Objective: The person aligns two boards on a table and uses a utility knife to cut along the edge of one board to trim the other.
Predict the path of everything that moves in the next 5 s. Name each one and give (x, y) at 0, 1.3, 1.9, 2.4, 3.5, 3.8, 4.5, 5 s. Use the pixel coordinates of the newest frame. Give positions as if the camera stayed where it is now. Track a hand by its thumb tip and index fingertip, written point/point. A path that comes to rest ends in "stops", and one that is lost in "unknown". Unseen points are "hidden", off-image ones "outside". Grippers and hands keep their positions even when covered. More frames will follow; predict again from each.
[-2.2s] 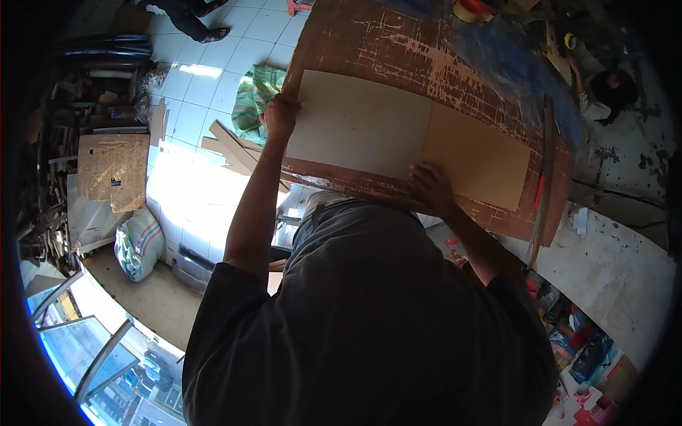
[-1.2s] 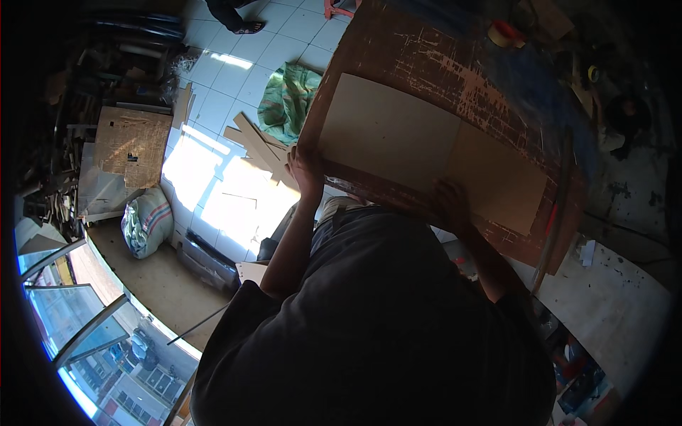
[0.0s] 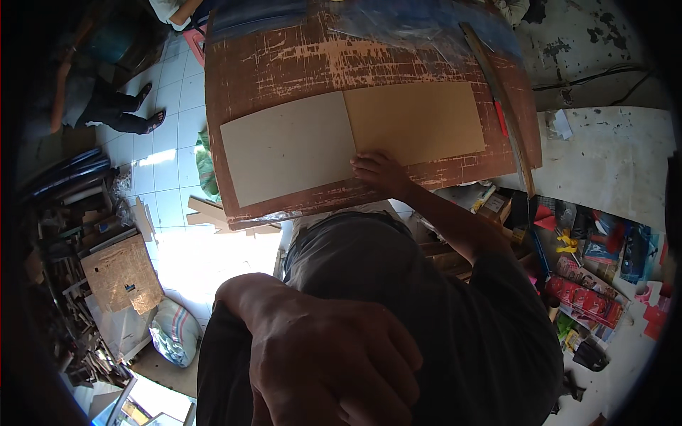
red utility knife: (501, 117) (494, 109) (497, 113) (412, 148) (376, 193) (375, 190) (367, 147) (370, 139)
left hand: outside (336, 131)/(336, 119) (334, 128)/(328, 109) (338, 127)/(331, 108) (346, 131)/(335, 94) (347, 131)/(335, 94) (270, 137)/(263, 127) (237, 167)/(232, 167)
right hand: (364, 180)/(358, 171) (494, 112)/(506, 109) (490, 116)/(492, 116) (411, 152)/(405, 155) (358, 191)/(358, 179) (359, 189)/(359, 179) (360, 148)/(367, 145) (357, 145)/(368, 138)

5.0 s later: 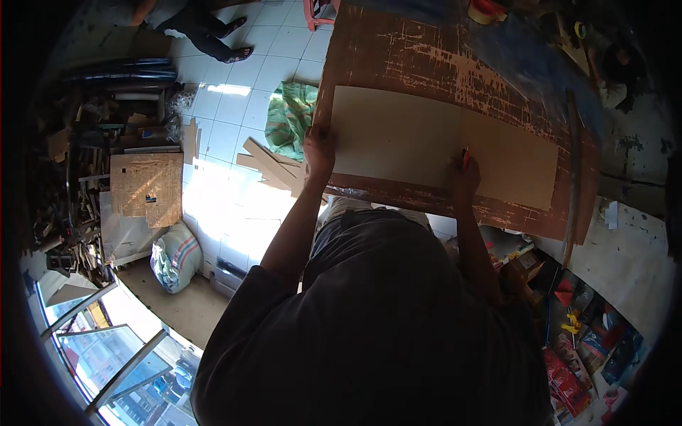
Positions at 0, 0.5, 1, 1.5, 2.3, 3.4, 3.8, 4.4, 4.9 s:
red utility knife: (466, 159) (469, 159) (470, 159) (472, 158) (473, 159) (466, 161) (462, 159) (457, 155) (480, 165)
left hand: (334, 130)/(327, 128) (331, 128)/(328, 122) (333, 131)/(328, 130) (328, 167)/(326, 163) (330, 166)/(329, 164) (339, 103)/(327, 98) (339, 102)/(323, 92) (429, 165)/(441, 119) (426, 165)/(441, 114)
right hand: (451, 159)/(461, 157) (452, 158)/(465, 153) (454, 159)/(466, 154) (455, 159)/(468, 154) (457, 160)/(472, 151) (452, 163)/(464, 156) (451, 160)/(460, 160) (450, 157)/(457, 157) (479, 160)/(474, 166)

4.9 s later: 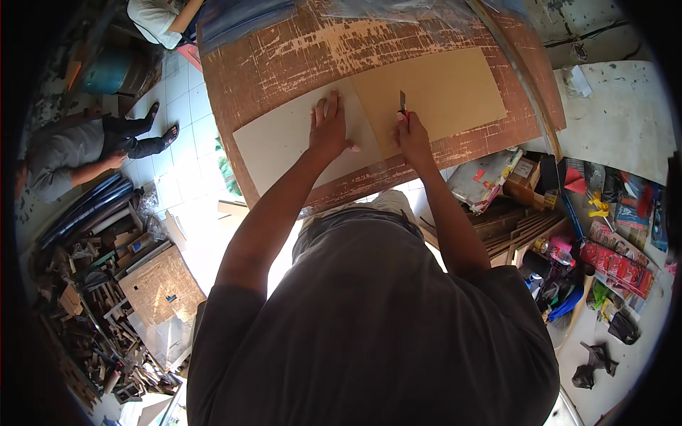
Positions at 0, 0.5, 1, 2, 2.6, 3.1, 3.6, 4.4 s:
red utility knife: (405, 117) (361, 90) (359, 91) (367, 105) (369, 109) (374, 120) (378, 130) (386, 149)
right hand: (399, 113)/(400, 122) (356, 92)/(369, 98) (354, 91)/(367, 98) (363, 109)/(373, 112) (365, 113)/(376, 118) (370, 125)/(382, 129) (374, 136)/(386, 141) (381, 156)/(393, 157)

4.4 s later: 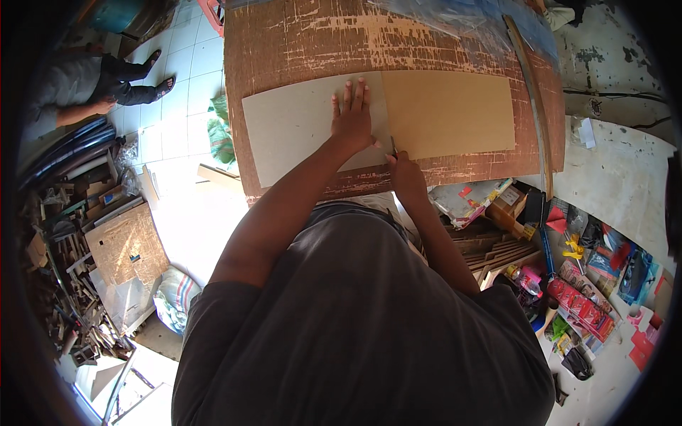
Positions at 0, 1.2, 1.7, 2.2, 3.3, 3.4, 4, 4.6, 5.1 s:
red utility knife: (395, 151) (396, 173) (397, 175) (397, 175) (387, 86) (387, 84) (382, 81) (386, 99) (392, 127)
right hand: (389, 157)/(400, 161) (391, 178)/(400, 182) (391, 181)/(399, 185) (391, 182)/(400, 183) (385, 90)/(392, 99) (384, 87)/(391, 97) (379, 81)/(386, 92) (383, 102)/(389, 110) (387, 131)/(395, 137)

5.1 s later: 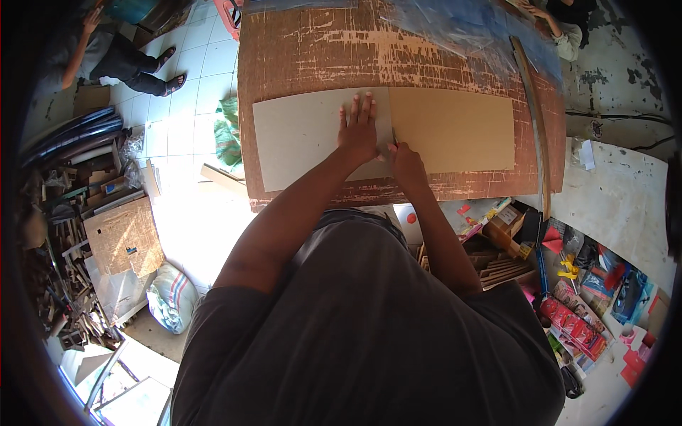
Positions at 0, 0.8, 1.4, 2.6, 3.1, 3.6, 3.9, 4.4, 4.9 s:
red utility knife: (395, 142) (397, 184) (396, 187) (415, 140) (391, 96) (391, 96) (391, 112) (396, 165) (399, 189)
right hand: (390, 145)/(397, 152) (392, 190)/(400, 195) (392, 191)/(398, 196) (409, 149)/(417, 152) (388, 98)/(395, 109) (386, 99)/(392, 110) (388, 116)/(394, 125) (393, 169)/(399, 171) (397, 194)/(403, 197)

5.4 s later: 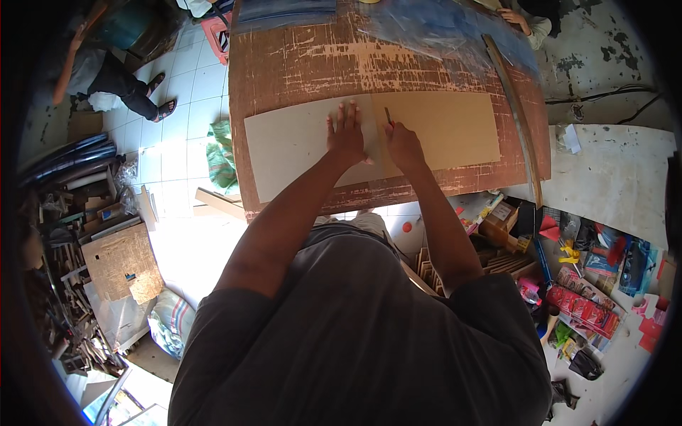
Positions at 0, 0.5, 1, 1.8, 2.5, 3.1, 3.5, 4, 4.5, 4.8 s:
red utility knife: (390, 121) (375, 104) (375, 107) (386, 164) (402, 188) (379, 106) (377, 109) (378, 118) (393, 141) (390, 143)
right hand: (387, 126)/(394, 133) (372, 106)/(379, 116) (372, 110)/(378, 121) (383, 168)/(390, 172) (399, 191)/(407, 196) (380, 117)/(386, 117) (380, 121)/(385, 119) (382, 130)/(386, 130) (392, 151)/(396, 153) (385, 150)/(385, 154)

